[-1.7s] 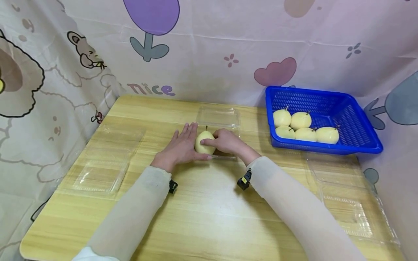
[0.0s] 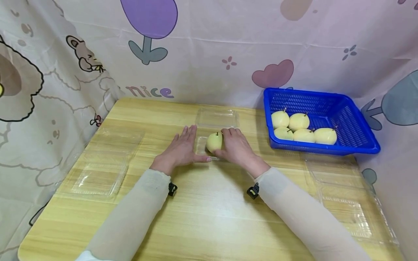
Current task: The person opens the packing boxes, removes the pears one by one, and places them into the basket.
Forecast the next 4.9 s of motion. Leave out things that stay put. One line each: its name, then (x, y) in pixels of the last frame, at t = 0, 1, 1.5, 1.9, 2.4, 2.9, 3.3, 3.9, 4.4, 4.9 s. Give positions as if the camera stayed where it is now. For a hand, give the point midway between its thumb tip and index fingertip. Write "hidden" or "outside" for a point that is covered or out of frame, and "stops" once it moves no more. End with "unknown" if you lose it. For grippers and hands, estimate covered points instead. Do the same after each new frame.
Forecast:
pale yellow pear: (215, 143) (216, 142) (227, 132) (248, 122) (279, 112) (302, 105) (323, 102) (331, 106) (323, 115) (322, 118)
right hand: (213, 143) (213, 143) (224, 134) (245, 125) (277, 112) (300, 105) (321, 102) (331, 105) (323, 114) (319, 121)

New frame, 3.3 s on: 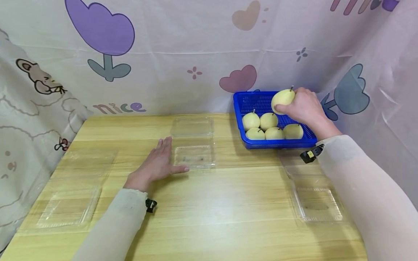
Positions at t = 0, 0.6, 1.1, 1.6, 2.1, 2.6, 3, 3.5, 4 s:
pale yellow pear: (283, 102) (292, 104) (288, 113) (287, 116) (286, 117) stops
right hand: (283, 102) (293, 103) (288, 112) (285, 118) (285, 121) (284, 122) (286, 122) (283, 116) (282, 103)

